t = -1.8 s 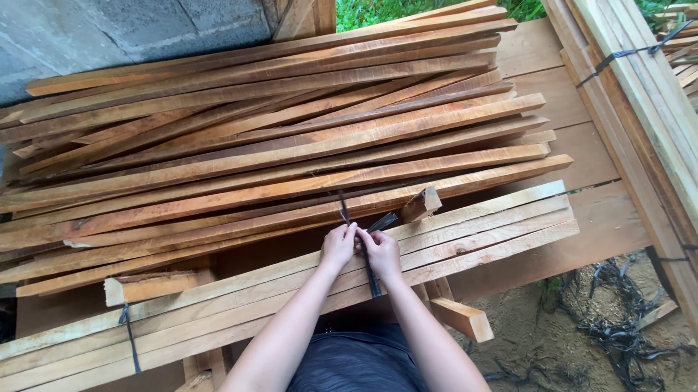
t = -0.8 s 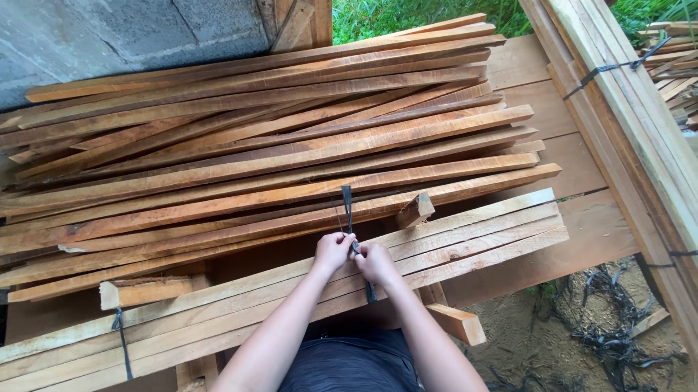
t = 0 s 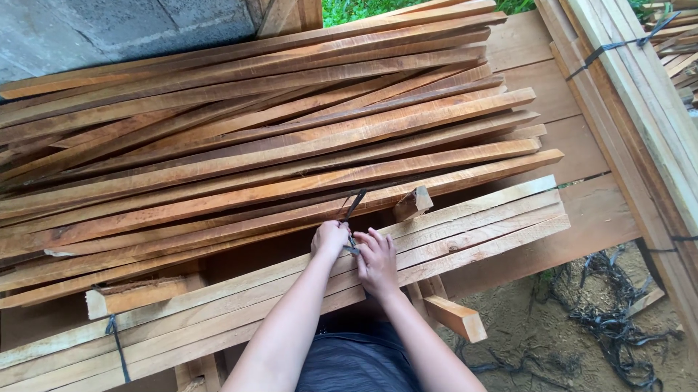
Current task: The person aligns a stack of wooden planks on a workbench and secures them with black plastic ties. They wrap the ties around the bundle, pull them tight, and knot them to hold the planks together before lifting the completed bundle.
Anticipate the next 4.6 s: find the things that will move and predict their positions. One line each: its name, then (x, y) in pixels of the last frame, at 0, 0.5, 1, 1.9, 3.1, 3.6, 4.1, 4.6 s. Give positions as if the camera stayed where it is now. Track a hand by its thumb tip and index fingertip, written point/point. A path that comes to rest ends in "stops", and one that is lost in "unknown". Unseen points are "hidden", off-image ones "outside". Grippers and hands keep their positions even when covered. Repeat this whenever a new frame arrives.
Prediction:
black plastic tie: (351, 242) (354, 249) (355, 249) (352, 249) (359, 250) (352, 254) (352, 257) (353, 223)
left hand: (346, 225)/(347, 232) (348, 238)/(346, 242) (351, 229)/(342, 237) (350, 228)/(355, 235) (361, 234)/(364, 245) (342, 225)/(349, 232) stops
right hand: (354, 251)/(353, 253) (359, 262)/(359, 261) (360, 264)/(360, 262) (356, 259)/(351, 262) (359, 269)/(355, 266) (357, 268)/(355, 271) (359, 274)/(353, 270) (355, 230)/(359, 223)

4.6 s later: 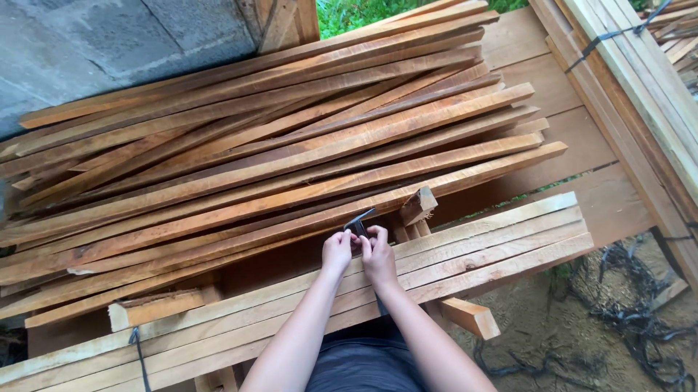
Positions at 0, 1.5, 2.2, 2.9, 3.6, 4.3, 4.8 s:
black plastic tie: (361, 232) (365, 267) (371, 286) (372, 283) (367, 276) stops
left hand: (350, 231)/(358, 240) (358, 249)/(359, 245) (357, 254)/(358, 254) (361, 249)/(359, 248) (358, 240)/(349, 240) (360, 238)/(357, 238) (363, 254)/(361, 252)
right hand: (364, 238)/(367, 231) (355, 242)/(357, 250) (364, 253)/(360, 253) (365, 260)/(365, 259) (367, 268)/(362, 268) (361, 246)/(360, 247) (353, 228)/(351, 240)

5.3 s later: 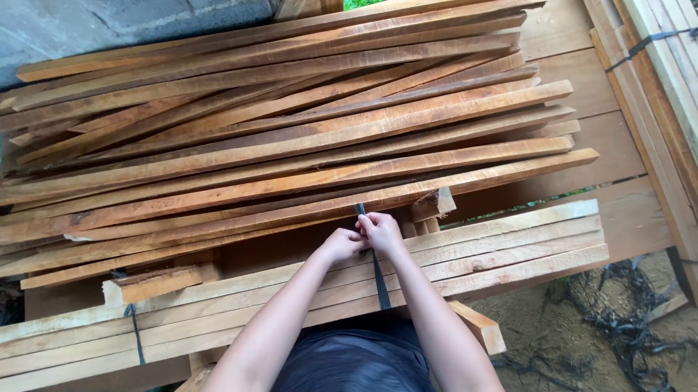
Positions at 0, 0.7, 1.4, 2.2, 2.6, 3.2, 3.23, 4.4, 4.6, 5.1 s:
bundle of wooden planks: (273, 298) (273, 298) (273, 298) (273, 298) (273, 298) (273, 298) (273, 298) (276, 287) (280, 285) (281, 281)
black plastic tie: (376, 267) (383, 276) (369, 250) (370, 241) (371, 270) (376, 267) (377, 270) (375, 252) stops
left hand: (372, 246)/(370, 244) (371, 246)/(372, 247) (375, 243)/(372, 245) (370, 231)/(372, 236) (370, 237)/(375, 237) (376, 244)/(376, 244) (376, 244)/(376, 244) (323, 316)/(288, 255) (322, 306)/(289, 257) (319, 303)/(286, 272)
right hand: (361, 218)/(358, 229) (368, 213)/(362, 220) (354, 255)/(367, 266) (361, 260)/(363, 265) (367, 225)/(370, 226) (365, 222)/(365, 220) (365, 221)/(365, 220) (355, 278)/(371, 245) stops

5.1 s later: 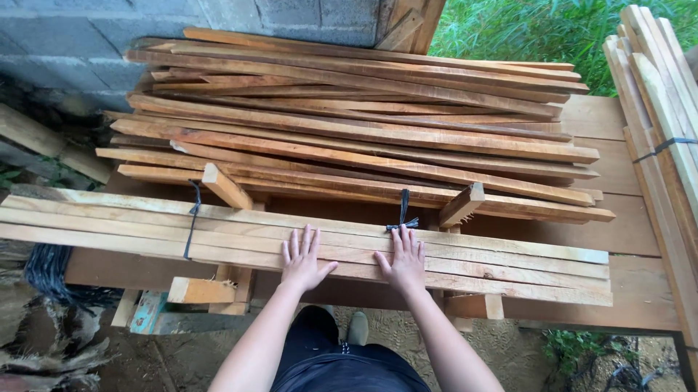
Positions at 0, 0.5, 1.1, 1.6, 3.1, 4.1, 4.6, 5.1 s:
bundle of wooden planks: (305, 246) (302, 246) (302, 248) (305, 250) (305, 266) (296, 273) stops
black plastic tie: (402, 222) (402, 222) (402, 222) (402, 222) (418, 274) (410, 291) (408, 292) (412, 287)
left hand: (337, 263)/(317, 231) (319, 283)/(322, 238) (316, 279)/(331, 248) (326, 252)/(311, 225) (295, 278)/(295, 245) (300, 288)/(303, 255) (312, 256)/(297, 263) (434, 244)/(415, 255)
right hand: (375, 254)/(393, 229) (340, 253)/(361, 225) (342, 254)/(348, 231) (343, 251)/(361, 230) (352, 287)/(365, 248) (342, 294)/(359, 263) (336, 297)/(355, 262) (427, 302)/(416, 317)

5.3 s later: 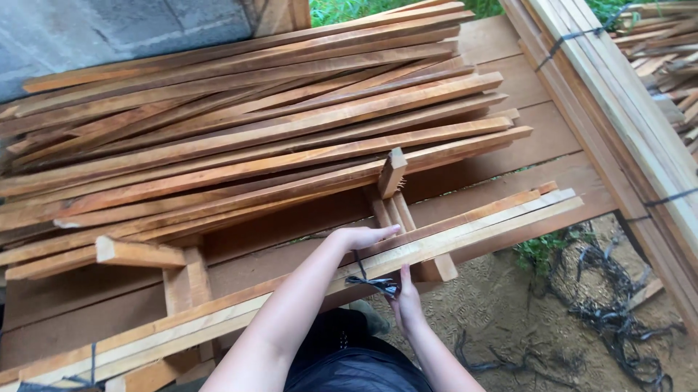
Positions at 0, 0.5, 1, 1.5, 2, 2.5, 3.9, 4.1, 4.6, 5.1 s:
bundle of wooden planks: (242, 314) (246, 317) (250, 313) (237, 313) (246, 306) (239, 307) (163, 333) (176, 335) (226, 311) (250, 308)
black plastic tie: (368, 280) (360, 286) (362, 290) (367, 284) (369, 271) (366, 260) hidden hidden hidden (367, 276)
left hand: (397, 229)/(384, 237) (397, 235)/(384, 248) (402, 242)/(389, 251) (389, 250)/(385, 245) (281, 314)/(274, 272) (281, 309)/(270, 273) outside/(68, 367) outside/(81, 368) (188, 386)/(207, 378) (232, 294)/(256, 291)
right hand: (408, 267)/(385, 267) (395, 245)/(388, 252) (410, 247)/(391, 255) (387, 261)/(377, 277) (307, 308)/(302, 261) (300, 308)/(308, 273) (21, 365)/(91, 357) (26, 365)/(83, 359) (201, 280)/(220, 284) (263, 278)/(295, 279)

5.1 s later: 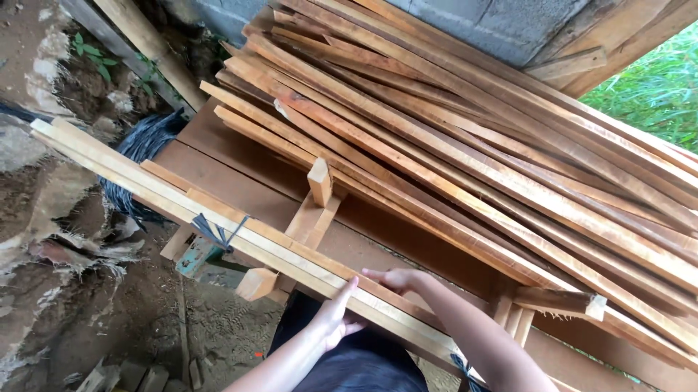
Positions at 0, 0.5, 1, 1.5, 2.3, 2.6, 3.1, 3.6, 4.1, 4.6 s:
bundle of wooden planks: (344, 290) (348, 293) (357, 256) (358, 257) (359, 256) (359, 257) (357, 251) (360, 258) (359, 254) (363, 261)
black plastic tie: (460, 366) (462, 363) (475, 292) (469, 313) (470, 311) (469, 311) (475, 297) (475, 305) (474, 304) (476, 312)
left hand: (354, 279)/(361, 284) (350, 280)/(353, 294) (346, 256)/(355, 269) (364, 299)/(360, 295) (370, 296)/(403, 268) (368, 296)/(403, 268) (353, 286)/(386, 250) (351, 293)/(383, 254) (356, 289)/(381, 250) (372, 264)/(369, 235)
right hand: (366, 272)/(378, 288) (363, 267)/(373, 284) (376, 248)/(397, 258) (406, 301)/(398, 305) (487, 328)/(459, 318) (484, 327)/(456, 316) (423, 312)/(446, 298) (394, 314)/(433, 271) (396, 314)/(432, 267) (389, 286)/(403, 259)

